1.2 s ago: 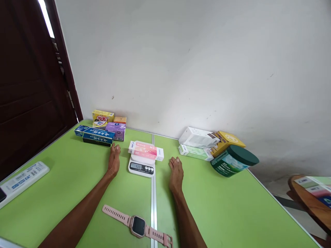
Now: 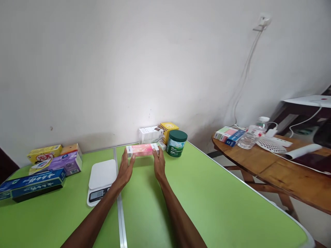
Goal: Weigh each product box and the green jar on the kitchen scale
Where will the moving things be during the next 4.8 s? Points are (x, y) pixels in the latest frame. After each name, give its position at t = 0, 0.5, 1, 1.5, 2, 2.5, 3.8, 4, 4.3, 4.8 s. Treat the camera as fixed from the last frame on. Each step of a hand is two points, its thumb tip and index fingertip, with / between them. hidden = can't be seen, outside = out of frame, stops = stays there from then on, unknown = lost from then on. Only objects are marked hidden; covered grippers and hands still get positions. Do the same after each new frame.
pink and white product box: (142, 150) (151, 146) stops
blue toothpaste box: (32, 183) (32, 183) (32, 183) (32, 183) (43, 183) (45, 179) (108, 172) (108, 172) (105, 172) (133, 165)
left hand: (133, 154)/(126, 148) (147, 151)/(136, 145) (144, 153)/(135, 147) (28, 177)/(1, 184) (14, 189)/(16, 193) (10, 191)/(13, 193) unknown
right hand: (155, 148)/(157, 144) (154, 149)/(165, 144) (150, 155)/(155, 150) (72, 172)/(81, 161) (53, 180)/(65, 169) (61, 172)/(74, 163) (137, 166)/(137, 165) (137, 166)/(136, 165) (125, 171)/(127, 163) (151, 162)/(152, 156)

